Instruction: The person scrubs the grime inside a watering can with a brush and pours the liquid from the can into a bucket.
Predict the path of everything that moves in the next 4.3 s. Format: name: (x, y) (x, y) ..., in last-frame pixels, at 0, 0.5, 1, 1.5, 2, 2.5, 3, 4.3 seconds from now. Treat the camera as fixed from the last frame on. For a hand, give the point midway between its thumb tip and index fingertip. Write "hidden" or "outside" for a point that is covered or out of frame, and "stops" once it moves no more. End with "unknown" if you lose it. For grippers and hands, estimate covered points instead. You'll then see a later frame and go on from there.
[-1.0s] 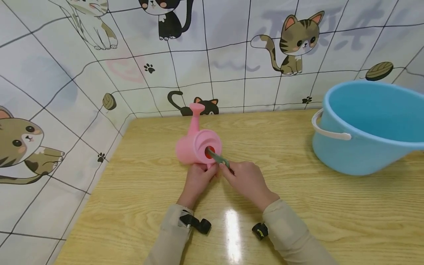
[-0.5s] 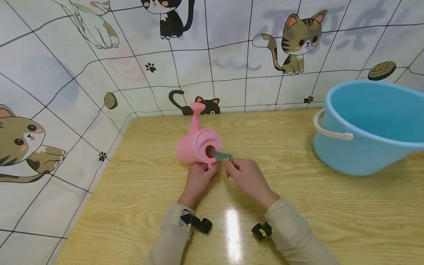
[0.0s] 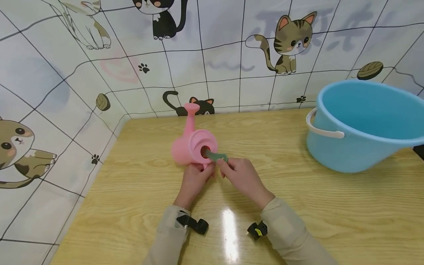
right hand: (223, 169) (223, 168) (225, 166) (233, 160) (233, 159) (220, 167) (219, 174) (222, 166)

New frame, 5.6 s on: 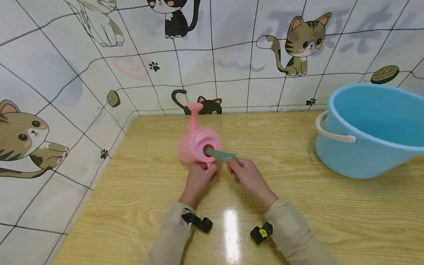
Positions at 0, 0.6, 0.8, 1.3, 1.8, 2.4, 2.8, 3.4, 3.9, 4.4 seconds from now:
right hand: (231, 165) (238, 161) (240, 160) (225, 177) (233, 171) (238, 166) (230, 172) (230, 168) (232, 167) (239, 162)

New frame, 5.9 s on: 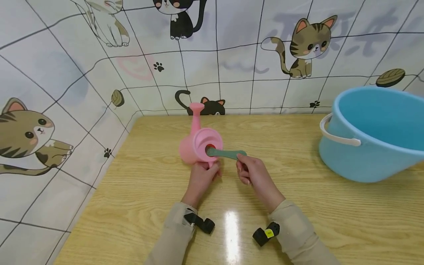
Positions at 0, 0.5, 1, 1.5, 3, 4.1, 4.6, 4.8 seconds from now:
green scrub brush: (226, 154) (224, 157) (222, 158) (223, 158) (222, 158) (220, 160) (222, 158) (224, 156)
right hand: (241, 163) (234, 166) (228, 171) (231, 171) (228, 172) (230, 177) (232, 173) (233, 171)

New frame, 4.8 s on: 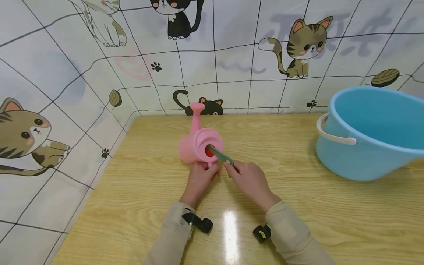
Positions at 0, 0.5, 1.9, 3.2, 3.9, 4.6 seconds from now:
right hand: (231, 171) (237, 165) (225, 179) (230, 168) (238, 163) (232, 167)

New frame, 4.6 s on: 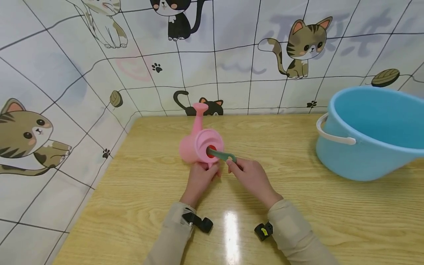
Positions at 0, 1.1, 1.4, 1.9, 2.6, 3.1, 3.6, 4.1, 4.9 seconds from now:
right hand: (232, 167) (241, 161) (239, 163) (234, 167) (241, 161) (238, 154) (242, 157) (237, 161) (241, 154)

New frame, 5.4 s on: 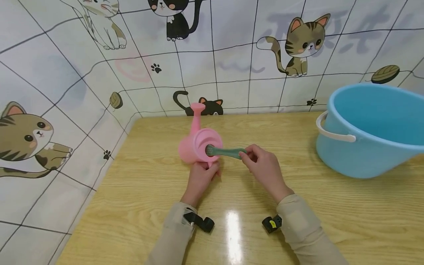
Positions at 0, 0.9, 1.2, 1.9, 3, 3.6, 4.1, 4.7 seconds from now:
green scrub brush: (227, 152) (228, 153) (227, 153) (225, 155) (220, 158) (224, 155) (221, 159) (222, 161)
right hand: (244, 156) (244, 158) (244, 158) (239, 163) (231, 173) (237, 168) (234, 172) (236, 176)

